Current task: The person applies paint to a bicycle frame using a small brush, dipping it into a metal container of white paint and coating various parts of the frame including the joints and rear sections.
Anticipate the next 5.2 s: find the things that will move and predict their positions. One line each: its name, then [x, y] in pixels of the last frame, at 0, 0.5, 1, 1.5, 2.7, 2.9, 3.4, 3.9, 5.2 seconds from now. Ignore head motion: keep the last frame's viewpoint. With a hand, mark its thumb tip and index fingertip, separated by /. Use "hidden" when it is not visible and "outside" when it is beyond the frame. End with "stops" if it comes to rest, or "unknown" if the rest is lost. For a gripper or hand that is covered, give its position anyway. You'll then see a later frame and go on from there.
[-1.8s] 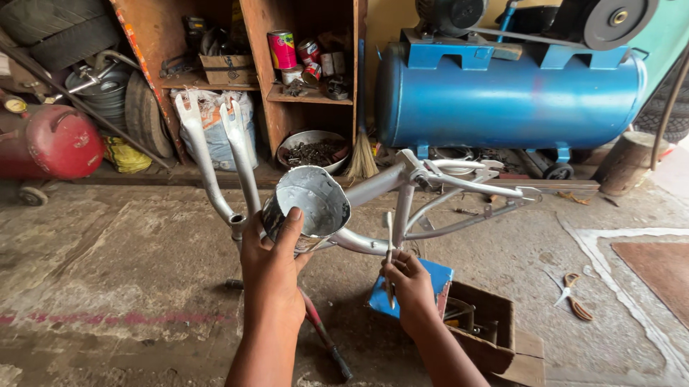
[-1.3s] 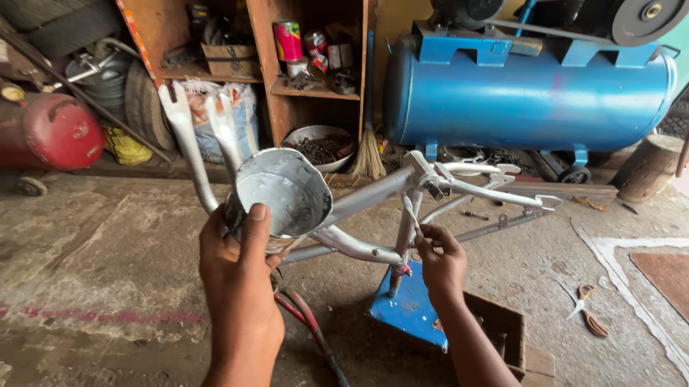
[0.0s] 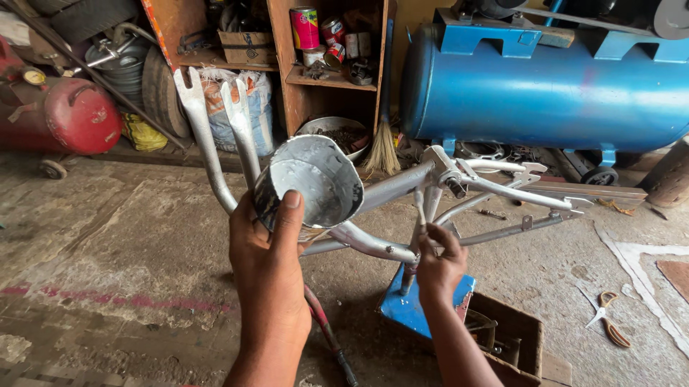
metal paint can: [309, 187] [315, 186] [360, 189] [341, 184] [293, 188] [295, 186] [299, 192] [285, 190] [304, 186]
small toothbrush-style brush: [422, 220] [448, 220] [464, 218] [453, 250] [330, 261] [341, 261] [355, 271] [328, 283] [380, 298]
left hand: [291, 196]/[274, 184] [295, 199]/[276, 185] [347, 196]/[324, 183] [327, 188]/[310, 176] [266, 201]/[250, 189] [270, 199]/[257, 187] [274, 204]/[254, 188] [259, 203]/[247, 188] [279, 199]/[262, 184]
right hand: [421, 239]/[425, 228] [446, 232]/[449, 221] [483, 233]/[476, 226] [468, 266]/[465, 255] [315, 273]/[318, 268] [328, 276]/[334, 268] [339, 283]/[346, 271] [331, 305]/[336, 290] [383, 293]/[388, 285]

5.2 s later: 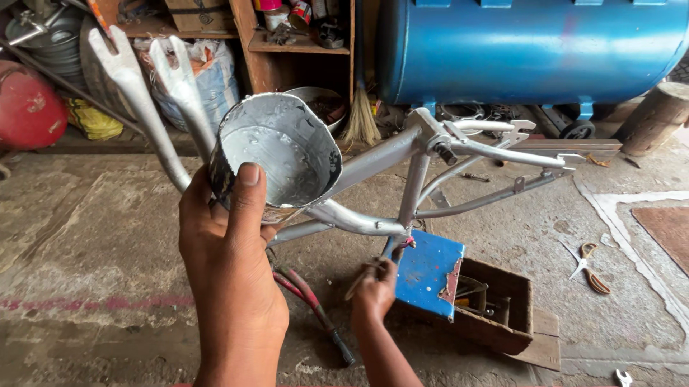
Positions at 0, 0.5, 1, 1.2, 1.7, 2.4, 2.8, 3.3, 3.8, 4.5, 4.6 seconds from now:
metal paint can: [276, 157] [305, 158] [335, 158] [342, 159] [349, 160] [370, 164] [440, 178] [523, 191] [519, 183] [466, 157] [464, 158]
small toothbrush-style brush: [368, 271] [392, 257] [405, 248] [409, 241] [428, 249] [431, 241] [574, 170] [651, 165] [574, 197] [568, 173] [576, 169]
left hand: [247, 171]/[228, 159] [285, 168]/[263, 157] [318, 169]/[293, 152] [327, 167]/[308, 153] [338, 170]/[303, 155] [363, 171]/[333, 153] [444, 184]/[402, 167] [543, 205]/[462, 182] [540, 203]/[470, 156] [477, 168]/[413, 157] [470, 167]/[407, 158]
right hand: [371, 265]/[375, 257] [384, 276]/[386, 261] [410, 270]/[407, 256] [416, 261]/[415, 248] [447, 253]/[435, 247] [445, 244]/[438, 237] [584, 178]/[572, 164] [684, 190]/[673, 169] [604, 211]/[592, 200] [600, 189]/[581, 183] [603, 186]/[580, 181]

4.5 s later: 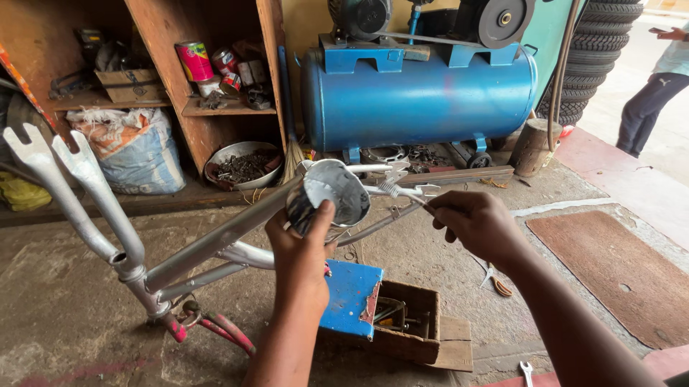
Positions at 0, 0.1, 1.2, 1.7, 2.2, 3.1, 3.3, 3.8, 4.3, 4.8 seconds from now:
metal paint can: [328, 198] [327, 199] [346, 219] [339, 225] [337, 232] [338, 232] [337, 236] [333, 240] [335, 232] [334, 231]
small toothbrush-style brush: [420, 201] [427, 197] [434, 205] [436, 212] [422, 215] [428, 222] [419, 226] [434, 210] [424, 237] [457, 207]
left hand: [329, 207]/[293, 201] [324, 207]/[289, 203] [321, 224]/[319, 220] [312, 231]/[311, 230] [312, 237]/[309, 235] [314, 237]/[307, 236] [314, 240]/[302, 238] [310, 243]/[296, 240] [313, 235]/[304, 233] [309, 234]/[297, 232]
right hand: [440, 212]/[432, 208] [444, 209]/[434, 206] [448, 205]/[444, 201] [444, 217]/[440, 210] [426, 227]/[424, 218] [436, 235]/[434, 227] [429, 238]/[427, 229] [440, 223]/[438, 215] [430, 246]/[421, 239] [457, 223]/[458, 214]

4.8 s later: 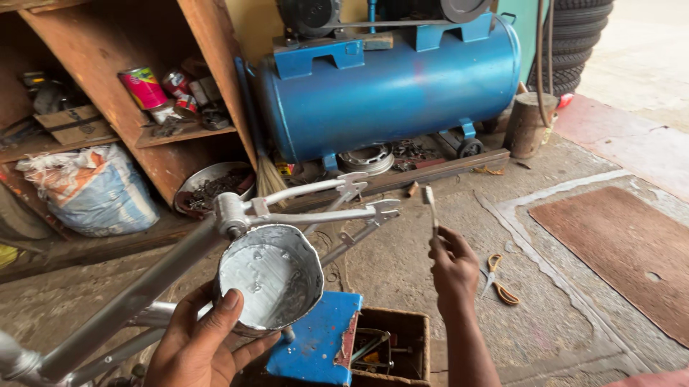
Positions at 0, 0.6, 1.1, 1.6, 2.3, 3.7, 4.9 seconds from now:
metal paint can: [270, 278] [270, 312] [244, 293] [240, 295] [177, 293] [1, 321] outside
small toothbrush-style brush: [434, 220] [372, 207] [333, 252] [351, 242] [383, 251] [242, 350] [286, 329]
left hand: [227, 293]/[227, 285] [224, 332]/[212, 321] [195, 307]/[202, 291] [186, 316]/[196, 296] [116, 318]/[140, 299] outside outside
right hand: [435, 241]/[437, 228] [378, 227]/[376, 228] [344, 264]/[343, 257] [357, 249]/[354, 243] [389, 270]/[389, 262] [248, 375]/[247, 365] [274, 346]/[282, 335]

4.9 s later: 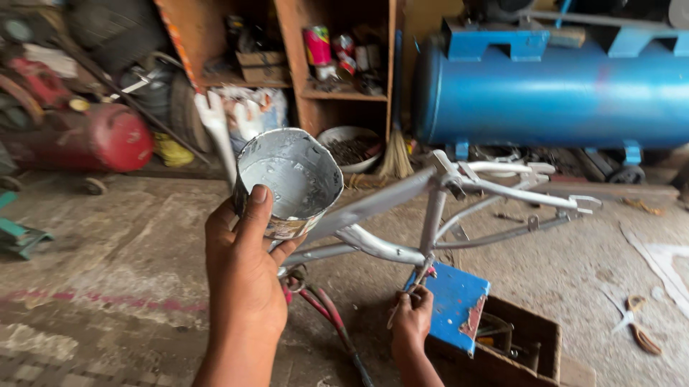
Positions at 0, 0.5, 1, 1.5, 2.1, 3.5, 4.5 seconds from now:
metal paint can: [289, 182] [213, 193] [195, 240] [165, 242] [144, 248] [124, 249] [121, 250]
small toothbrush-style brush: [416, 283] [378, 165] [254, 242] [268, 226] [294, 278] [239, 250] [240, 255]
left hand: [260, 188]/[273, 191] [186, 191]/[196, 196] [191, 259]/[151, 237] [149, 254]/[134, 252] [126, 253]/[120, 251] [105, 255]/[99, 255] [106, 257]/[92, 260]
right hand: [403, 294]/[410, 287] [388, 195]/[387, 183] [289, 235]/[277, 233] [306, 233]/[294, 220] [300, 298]/[303, 288] [259, 268]/[249, 254] [253, 273]/[250, 255]

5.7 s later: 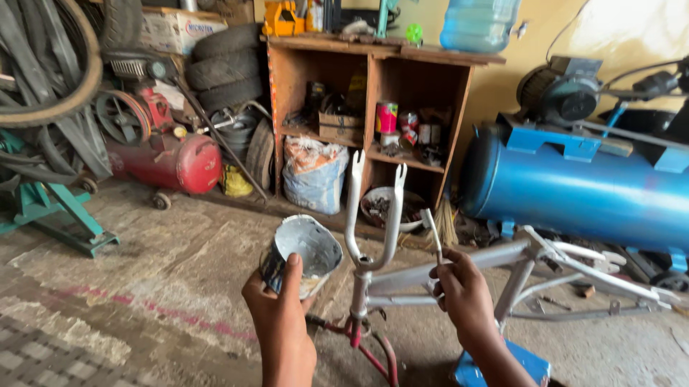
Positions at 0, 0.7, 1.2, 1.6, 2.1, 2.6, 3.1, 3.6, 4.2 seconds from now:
metal paint can: [301, 256] [302, 257] [303, 258] [310, 258] [315, 260] [325, 259] [366, 252] [362, 256] [362, 257]
small toothbrush-style brush: [437, 243] [380, 300] [365, 299] [403, 302] [455, 307] [447, 309] [450, 292] [412, 305] [421, 322]
left hand: [294, 261]/[270, 266] [296, 259]/[267, 267] [299, 262]/[269, 267] [308, 261]/[277, 265] [311, 261]/[280, 266] [322, 260]/[290, 265] [364, 256]/[329, 257] [364, 262]/[328, 257] [362, 262]/[324, 260]
right hand: [442, 269]/[441, 253] [379, 313]/[375, 302] [378, 320]/[375, 306] [408, 328]/[407, 311] [449, 325]/[451, 317] [454, 317]/[453, 313] [455, 303]/[449, 293] [431, 336]/[428, 321] [430, 342]/[432, 334]

